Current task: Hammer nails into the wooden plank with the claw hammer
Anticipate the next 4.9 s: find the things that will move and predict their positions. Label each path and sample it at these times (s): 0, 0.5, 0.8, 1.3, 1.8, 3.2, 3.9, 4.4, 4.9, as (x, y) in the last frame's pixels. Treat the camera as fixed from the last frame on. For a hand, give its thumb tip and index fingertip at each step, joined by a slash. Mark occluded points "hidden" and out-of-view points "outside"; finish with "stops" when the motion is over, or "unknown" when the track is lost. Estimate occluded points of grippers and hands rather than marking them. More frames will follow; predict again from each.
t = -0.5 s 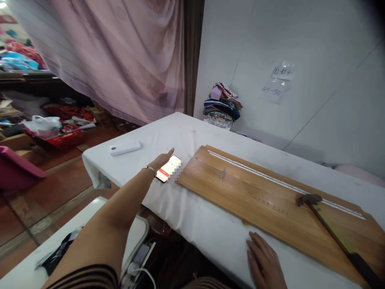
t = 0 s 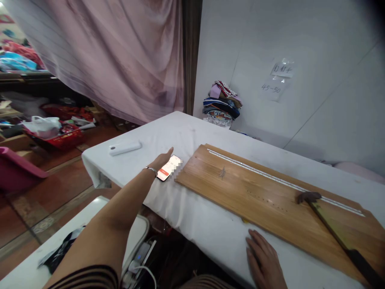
left hand: (175, 149)/(171, 158) (178, 147)/(174, 156) (213, 162)/(210, 166) (226, 174)/(227, 175) (225, 174)/(225, 172) (224, 175)/(224, 171) (222, 169)/(222, 170) (226, 169)/(224, 169) (222, 166)/(220, 167)
right hand: (248, 252)/(245, 241) (249, 248)/(243, 239) (248, 246)/(241, 236) (241, 244)/(236, 234) (352, 231)/(342, 221) (350, 234)/(339, 226) (327, 231)/(322, 221) stops

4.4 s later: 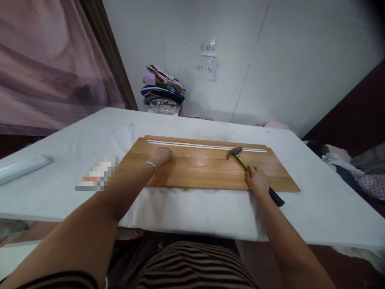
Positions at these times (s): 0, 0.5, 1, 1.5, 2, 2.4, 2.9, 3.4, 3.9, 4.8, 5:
small metal nail: hidden hidden (179, 154) (184, 161) (186, 162) (184, 161) (187, 163) (186, 161) (187, 159) (187, 163) (187, 163)
left hand: (172, 155)/(171, 156) (167, 154)/(167, 156) (177, 155)/(179, 154) (185, 164)/(183, 160) (188, 164)/(186, 163) (185, 161)/(185, 165) (185, 164)/(186, 167) (188, 164)/(187, 165) (187, 163)/(187, 163) (187, 164)/(189, 164) (187, 164)/(190, 166)
right hand: (249, 172)/(247, 167) (248, 171)/(247, 168) (248, 171)/(247, 167) (249, 171)/(247, 167) (248, 171)/(247, 167) (248, 171)/(247, 167) (248, 171)/(247, 168) (248, 171)/(247, 168) (248, 171)/(247, 168) (243, 169)/(244, 171) (238, 165)/(243, 171)

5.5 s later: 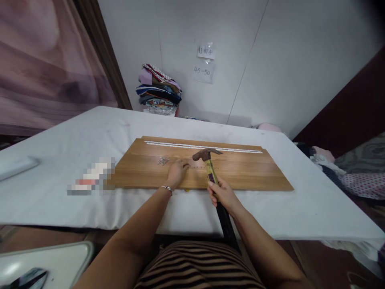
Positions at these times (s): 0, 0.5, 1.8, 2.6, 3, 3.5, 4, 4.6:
claw hammer: (217, 191) (211, 190) (208, 191) stops
right hand: (206, 182)/(211, 185) (198, 179)/(197, 170) (192, 179)/(193, 168) stops

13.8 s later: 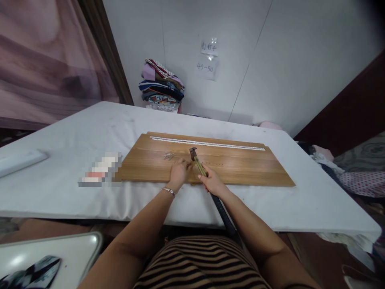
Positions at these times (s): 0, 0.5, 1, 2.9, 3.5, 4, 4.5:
claw hammer: (211, 188) (211, 187) (211, 188) (236, 171) (238, 175) (238, 170) (215, 182)
left hand: (189, 166)/(190, 167) (189, 166)/(190, 167) (189, 165)/(191, 167) (163, 154)/(167, 152) (165, 153)/(166, 157) stops
right hand: (196, 176)/(196, 164) (196, 175)/(195, 164) (196, 175)/(196, 164) (231, 168)/(232, 161) (233, 168)/(232, 163) (234, 165)/(231, 161) (205, 174)/(202, 162)

